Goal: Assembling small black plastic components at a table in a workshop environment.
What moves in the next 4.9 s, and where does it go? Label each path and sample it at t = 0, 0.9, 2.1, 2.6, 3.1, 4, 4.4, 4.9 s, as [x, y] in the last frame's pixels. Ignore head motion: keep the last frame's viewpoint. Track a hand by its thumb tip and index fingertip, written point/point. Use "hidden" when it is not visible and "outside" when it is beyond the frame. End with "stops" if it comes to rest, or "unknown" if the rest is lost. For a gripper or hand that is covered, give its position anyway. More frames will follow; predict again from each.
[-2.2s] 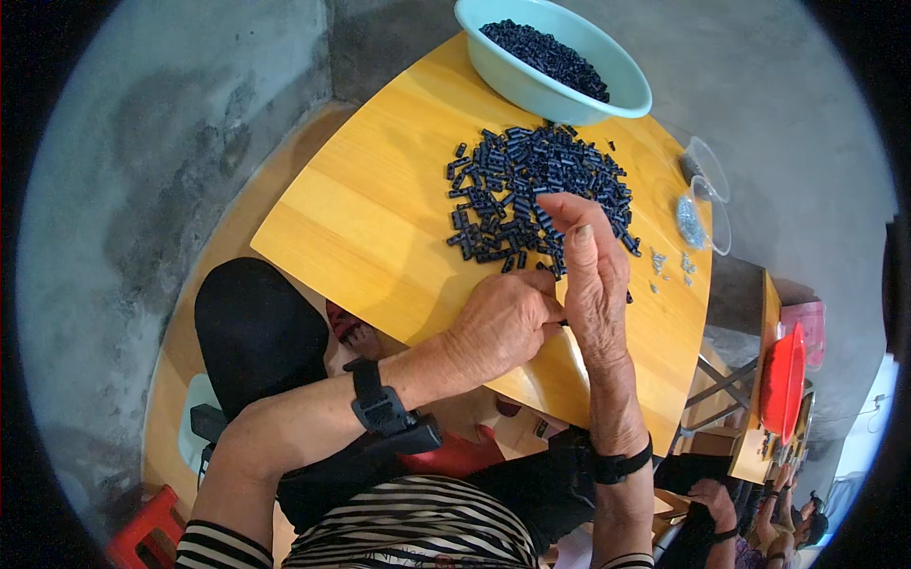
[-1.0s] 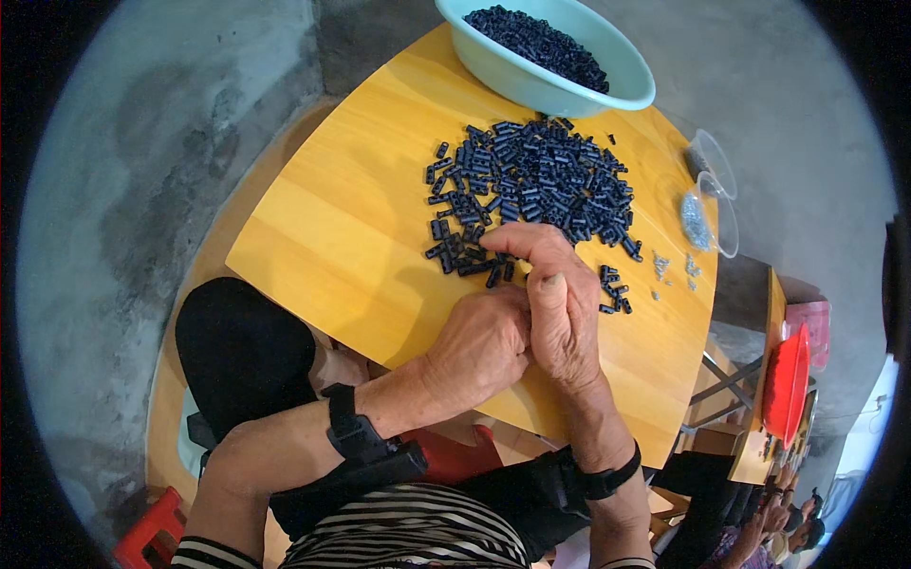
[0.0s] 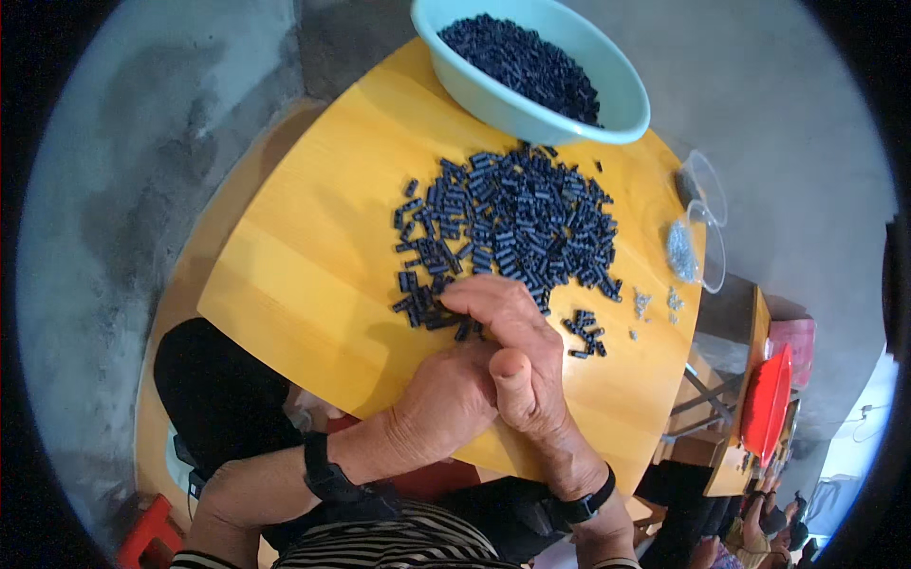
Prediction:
black strap-on camera with cable: [558, 512] [558, 524] [552, 535] outside [588, 538] [598, 535] [601, 520] [601, 499]
black strap-on camera with cable: [342, 492] [349, 491] [344, 481] [345, 488] [341, 477] [305, 422] [297, 418] [292, 412]
left hand: [519, 393]/[519, 360] [516, 389]/[512, 357] [505, 382]/[510, 371] [528, 414]/[527, 404] [515, 375]/[517, 368] [495, 369]/[516, 339] [482, 353]/[501, 324] [473, 335]/[499, 304]
right hand: [512, 382]/[455, 303] [504, 368]/[451, 304] [490, 342]/[505, 314] [564, 408]/[572, 403] [669, 437]/[670, 433] [529, 364]/[567, 312] [505, 347]/[540, 291] [550, 309]/[569, 263]

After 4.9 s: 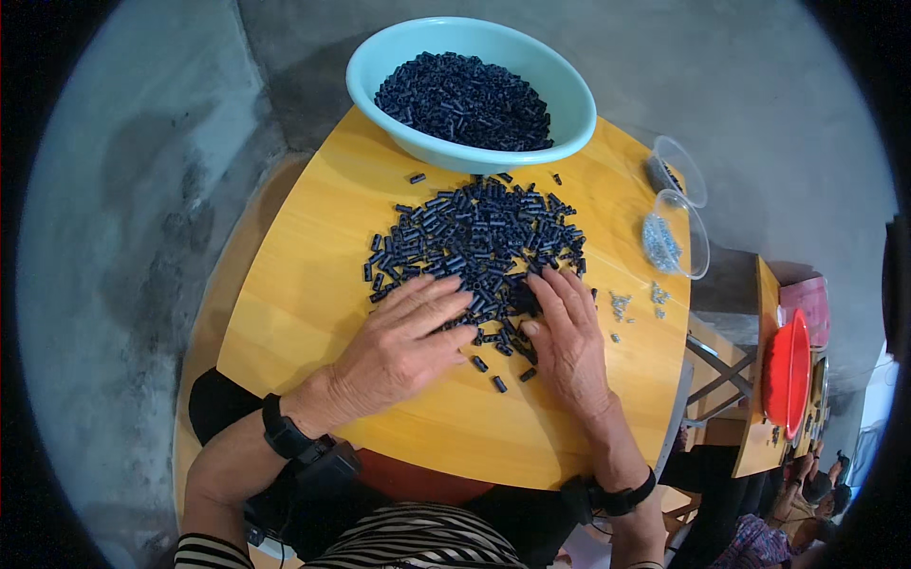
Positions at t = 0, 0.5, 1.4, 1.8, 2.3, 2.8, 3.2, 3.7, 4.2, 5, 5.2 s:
black strap-on camera with cable: [598, 501] [611, 519] [589, 454] [606, 536] [601, 534] [605, 502] [596, 471] [587, 478] [590, 469] [606, 525] [603, 526]
black strap-on camera with cable: [302, 447] [318, 464] [327, 472] [319, 469] [342, 472] [333, 471] stops
left hand: [452, 363]/[468, 332] [488, 420]/[506, 399] [485, 418]/[496, 403] [480, 419]/[497, 406] [504, 417]/[524, 390] [496, 410]/[502, 387] [498, 411]/[506, 391] [495, 408]/[503, 390] [494, 407]/[503, 391] [490, 403]/[502, 393] [486, 400]/[497, 390]
right hand: [526, 326]/[536, 281] [557, 362]/[563, 326] [523, 259]/[528, 261] [613, 375]/[618, 378] [573, 375]/[576, 373] [578, 326]/[576, 317] [552, 285]/[554, 281] [558, 284]/[558, 281] [558, 280]/[557, 273] [602, 365]/[605, 360] [593, 365]/[593, 359]

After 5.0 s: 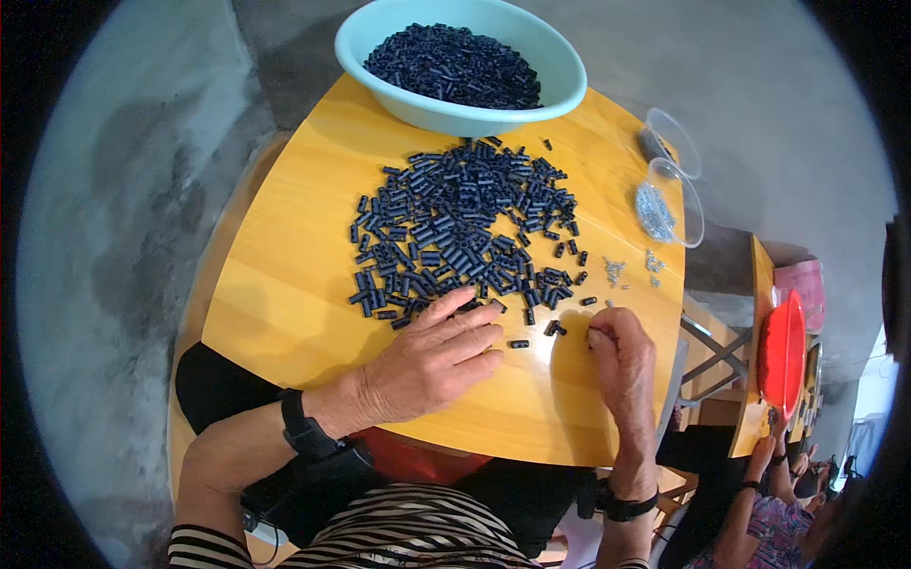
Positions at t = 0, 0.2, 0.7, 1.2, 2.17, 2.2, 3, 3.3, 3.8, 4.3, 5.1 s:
black strap-on camera with cable: [604, 501] [600, 502] [601, 496] [595, 441] [581, 427] [582, 427] [589, 521] [581, 534] [590, 509] [568, 510] [573, 511]
black strap-on camera with cable: [320, 448] [320, 446] [319, 447] [315, 444] [322, 448] [322, 448] [318, 453] [321, 469] [363, 483] [327, 493] [330, 472]
left hand: [480, 371]/[492, 359] [476, 368]/[487, 356] [472, 370]/[486, 357] [471, 375]/[485, 360] [471, 378]/[485, 362] [471, 377]/[485, 362] [462, 360]/[480, 353] [473, 356]/[487, 347] [508, 389]/[524, 376] [469, 395]/[482, 383] [455, 356]/[460, 349]
right hand: [595, 333]/[598, 328] [586, 333]/[586, 327] [586, 318]/[586, 307] [560, 242]/[542, 214] [524, 221]/[522, 217] [525, 222]/[524, 219] [569, 355]/[573, 341] [594, 368]/[603, 353] [571, 325]/[574, 320] [575, 336]/[579, 328] [591, 330]/[596, 322]

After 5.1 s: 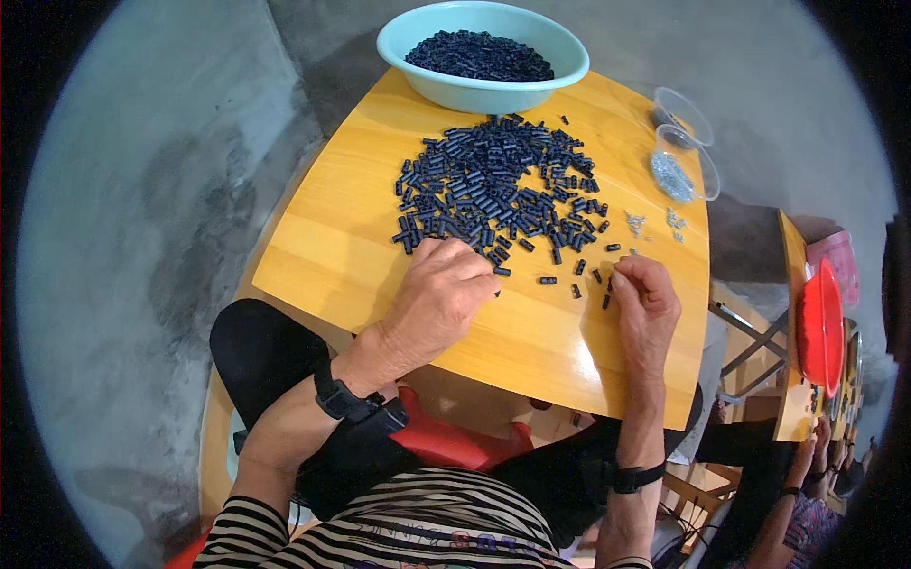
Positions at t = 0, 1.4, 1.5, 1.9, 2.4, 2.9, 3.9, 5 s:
black strap-on camera with cable: [609, 478] [609, 452] [606, 453] [605, 445] [608, 446] [602, 455] [629, 512] [636, 373]
black strap-on camera with cable: [356, 410] [372, 413] [375, 413] [384, 416] [392, 419] [395, 470] [429, 529] [497, 434]
left hand: [486, 296]/[491, 288] [516, 307]/[522, 298] [513, 304]/[521, 296] [506, 289]/[515, 281] [523, 314]/[530, 303] [552, 367]/[563, 356] [626, 531]/[643, 499] [689, 351]/[672, 338]
right hand: [618, 281]/[622, 273] [645, 254]/[648, 247] [645, 254]/[649, 247] [644, 251]/[648, 245] [648, 254]/[648, 249] [666, 254]/[664, 252] [663, 219]/[666, 215] [665, 273]/[654, 255]

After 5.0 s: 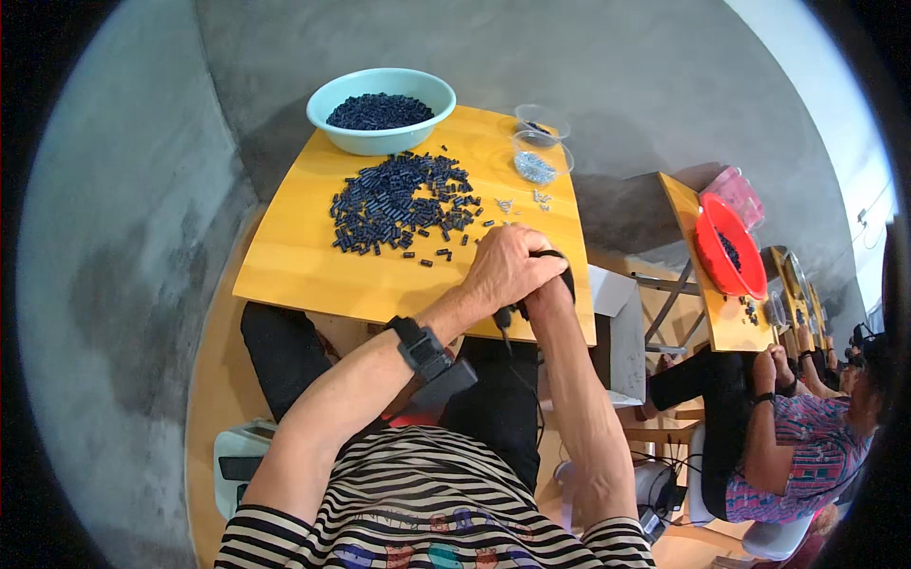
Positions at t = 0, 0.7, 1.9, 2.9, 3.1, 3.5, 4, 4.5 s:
black strap-on camera with cable: [524, 292] [537, 290] [563, 261] [552, 267] stops
black strap-on camera with cable: [434, 366] [455, 358] [444, 352] [390, 336] [334, 320] [301, 305] [285, 293] [279, 328]
left hand: [558, 265]/[546, 263] [563, 258]/[547, 271] [552, 277]/[554, 238] [490, 229]/[491, 199] [450, 209]/[452, 185] [397, 189]/[400, 172] [329, 224]/[335, 211] [320, 283]/[330, 275]
right hand: [536, 228]/[526, 220] [589, 298]/[573, 275] [565, 267]/[565, 262] [381, 348]/[395, 305] [352, 347]/[350, 297] [324, 323]/[319, 284] [316, 297]/[287, 258] [297, 333]/[287, 289]

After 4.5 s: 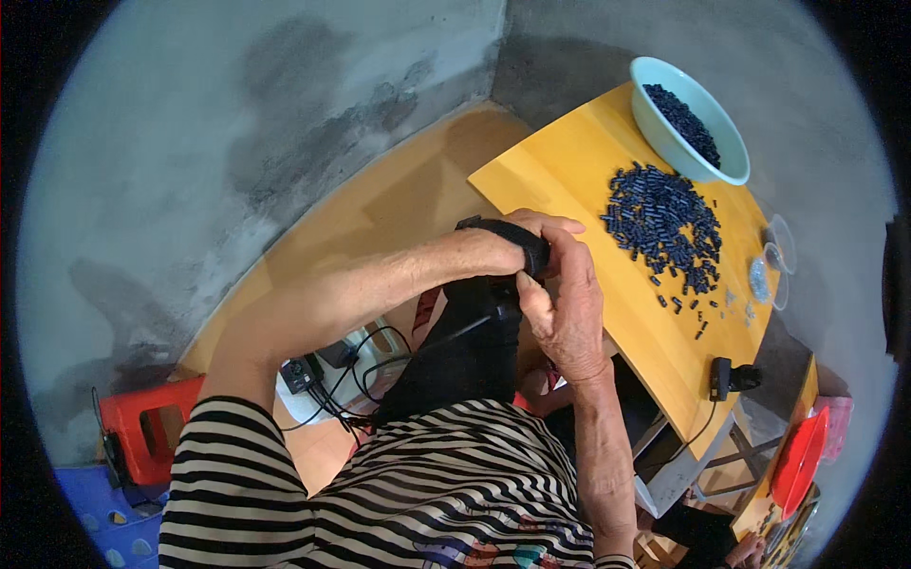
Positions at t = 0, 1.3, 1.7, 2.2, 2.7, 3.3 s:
black strap-on camera with cable: [510, 259] [440, 205] [392, 199] [433, 185] [506, 149] [567, 156]
left hand: [564, 242]/[573, 239] [480, 178]/[486, 147] [424, 189]/[421, 161] [452, 208]/[452, 167] [502, 173]/[515, 124] [556, 200]/[545, 137]
right hand: [525, 279]/[547, 231] [484, 206]/[459, 180] [439, 184]/[407, 162] [467, 181]/[448, 154] [534, 130]/[516, 107] [596, 140]/[590, 121]

